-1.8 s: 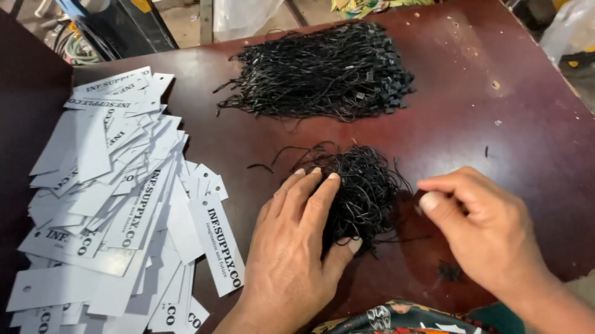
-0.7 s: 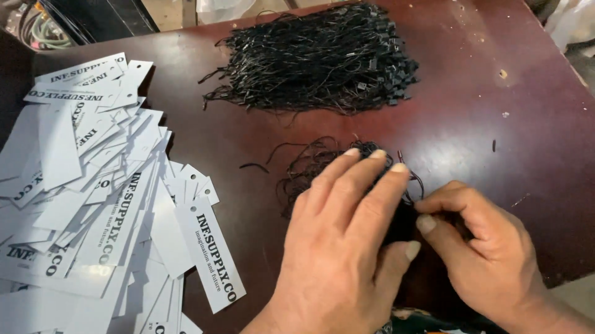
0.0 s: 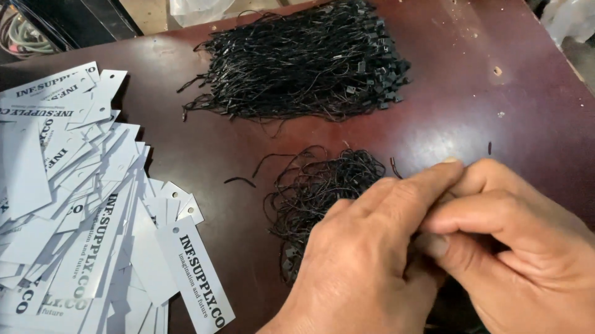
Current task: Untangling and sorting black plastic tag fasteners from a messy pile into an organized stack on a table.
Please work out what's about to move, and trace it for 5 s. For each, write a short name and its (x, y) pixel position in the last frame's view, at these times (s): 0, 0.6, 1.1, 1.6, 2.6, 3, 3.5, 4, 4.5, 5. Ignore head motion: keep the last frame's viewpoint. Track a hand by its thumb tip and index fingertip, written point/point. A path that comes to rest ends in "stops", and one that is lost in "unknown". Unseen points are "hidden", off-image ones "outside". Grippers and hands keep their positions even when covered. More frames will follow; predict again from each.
black string tag fastener: (421, 217) (432, 233) (440, 234) (416, 234) (484, 158) (446, 198) (453, 142) (398, 187) (395, 187) (390, 188)
left hand: (419, 260)/(447, 163) (397, 221)/(387, 229) (463, 280)/(451, 190) (425, 256)/(416, 164) (372, 192)/(361, 223) (491, 256)/(445, 143) (331, 185)/(343, 203) (313, 218)/(315, 226) (336, 219)/(333, 221) (307, 204)/(310, 214)
right hand: (418, 229)/(417, 231) (535, 265)/(518, 246) (476, 245)/(469, 229) (433, 233)/(428, 217) outside/(592, 111) (484, 188)/(492, 177) (569, 112)/(567, 105) (463, 160)/(465, 159) (453, 165)/(457, 164) (455, 165)/(459, 163)

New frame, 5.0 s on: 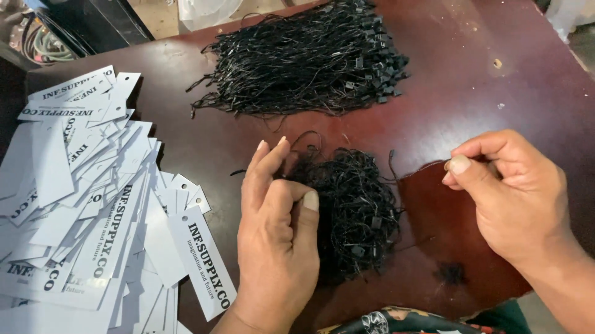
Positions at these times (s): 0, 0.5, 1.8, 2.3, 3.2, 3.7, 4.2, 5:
black string tag fastener: (389, 181) (394, 169) (347, 178) (329, 71) (322, 62) (315, 65) hidden hidden
left hand: (306, 195)/(310, 205) (301, 195)/(305, 203) (247, 188)/(255, 202) (216, 88)/(213, 121) (228, 79)/(228, 91) (227, 84)/(232, 92) (215, 106)/(220, 86) (346, 210)/(350, 200)
right hand: (455, 158)/(460, 157) (481, 149)/(486, 145) (437, 148)/(434, 148) (436, 45)/(441, 44) (413, 40)/(411, 36) (399, 47)/(397, 45) (417, 177)/(410, 167) (369, 235)/(362, 226)

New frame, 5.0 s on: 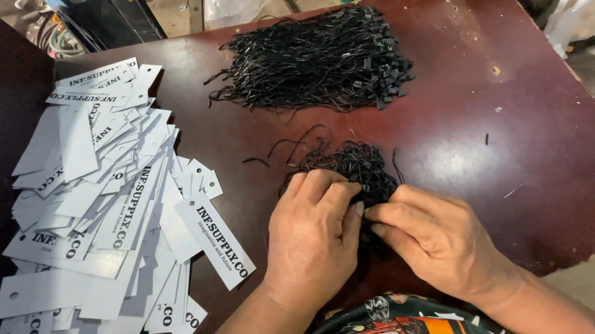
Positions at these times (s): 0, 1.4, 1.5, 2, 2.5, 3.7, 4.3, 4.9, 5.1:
black string tag fastener: hidden (386, 201) (384, 209) (391, 198) (396, 196) (394, 191) (407, 184) (426, 187) (421, 181)
left hand: (352, 198)/(356, 188) (356, 196)/(358, 187) (357, 197)/(357, 187) (357, 199)/(357, 188) (357, 199)/(356, 189) (357, 200)/(357, 188) (388, 197)/(363, 165) (434, 223)/(429, 164) (423, 198)/(421, 176)
right hand: (373, 223)/(367, 214) (402, 203)/(387, 196) (400, 213)/(398, 202) (407, 195)/(406, 187) (408, 196)/(421, 195) (416, 193)/(407, 176) (434, 178)/(427, 174) (425, 184)/(427, 185) (433, 187)/(434, 172)

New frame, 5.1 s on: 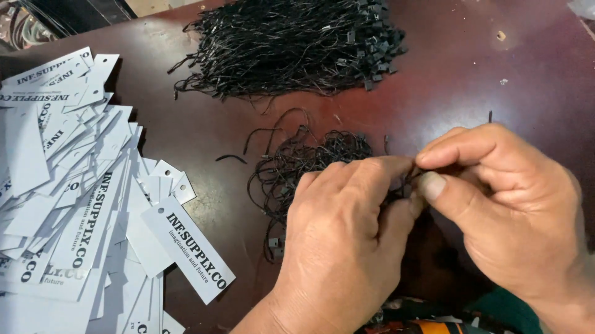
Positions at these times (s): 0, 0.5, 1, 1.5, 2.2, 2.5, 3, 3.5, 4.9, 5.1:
black string tag fastener: (411, 174) (394, 183) (393, 186) (412, 177) (436, 168) (453, 167) (422, 165) (419, 157) (406, 154) (406, 155)
left hand: (412, 197)/(410, 171) (368, 182)/(362, 196) (380, 200)/(368, 184) (384, 190)/(375, 197) (407, 205)/(398, 218) (443, 211)/(417, 210) (378, 209)/(374, 223) (388, 195)/(398, 143) (369, 175)/(370, 194) (354, 169)/(349, 194)
right hand: (427, 180)/(427, 163) (422, 170)/(409, 180) (425, 174)/(408, 179) (454, 151)/(443, 161) (493, 119)/(482, 129) (474, 124)/(460, 143) (475, 119)/(464, 133) (472, 120)/(461, 133) (472, 118)/(460, 134) (477, 115)/(466, 129)

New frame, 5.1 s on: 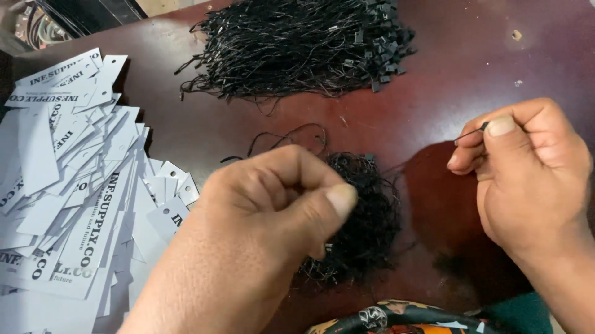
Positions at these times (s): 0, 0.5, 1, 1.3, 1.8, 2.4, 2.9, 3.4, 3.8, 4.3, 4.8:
black string tag fastener: (414, 160) (373, 126) (314, 37) (301, 17) (300, 34) (303, 38) hidden hidden hidden hidden hidden
black string tag fastener: hidden hidden hidden hidden hidden hidden hidden hidden (377, 174) (385, 170) (395, 170)
left hand: (359, 175)/(353, 201) (248, 150)/(246, 183) (195, 67)/(204, 81) (189, 44)/(194, 52) (208, 57)/(202, 70) (207, 58)/(214, 68) (180, 70)/(180, 43) (339, 186)/(341, 176) (340, 187)/(340, 180) (359, 194)/(340, 175) (384, 187)/(377, 148)
right hand: (489, 118)/(477, 132) (509, 98)/(505, 99) (431, 6)/outside outside (389, 15)/(391, 1) (394, 14)/(395, 1) (477, 59)/(484, 27) (376, 192)/(369, 186) (406, 176)/(405, 167) (413, 169)/(415, 163) (406, 172)/(412, 167)

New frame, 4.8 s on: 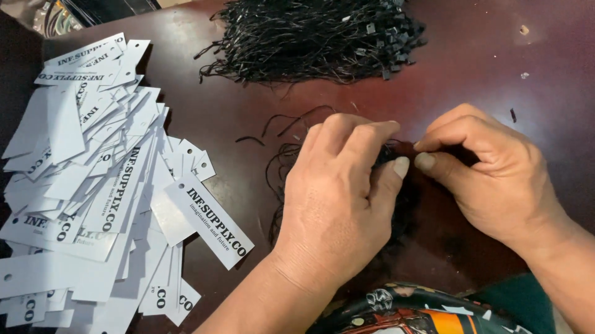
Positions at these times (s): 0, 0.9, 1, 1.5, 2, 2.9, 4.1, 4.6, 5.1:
black string tag fastener: (405, 154) (423, 149) (424, 155) (421, 149) (396, 166) (389, 157) (373, 168) (375, 170) (364, 193)
left hand: (396, 163)/(391, 127) (432, 186)/(417, 115) (441, 183)/(440, 129) (417, 159)/(418, 176) (355, 186)/(358, 200) (327, 175)/(334, 187) (309, 183)/(312, 197) (309, 187)/(314, 196) (282, 222)/(288, 222)
right hand: (416, 156)/(422, 151) (431, 149)/(435, 144) (436, 152)/(440, 144) (434, 146)/(433, 147) (437, 147)/(435, 148) (450, 143)/(451, 140) (440, 156)/(440, 146) (435, 159)/(431, 144) (438, 174)/(444, 156)

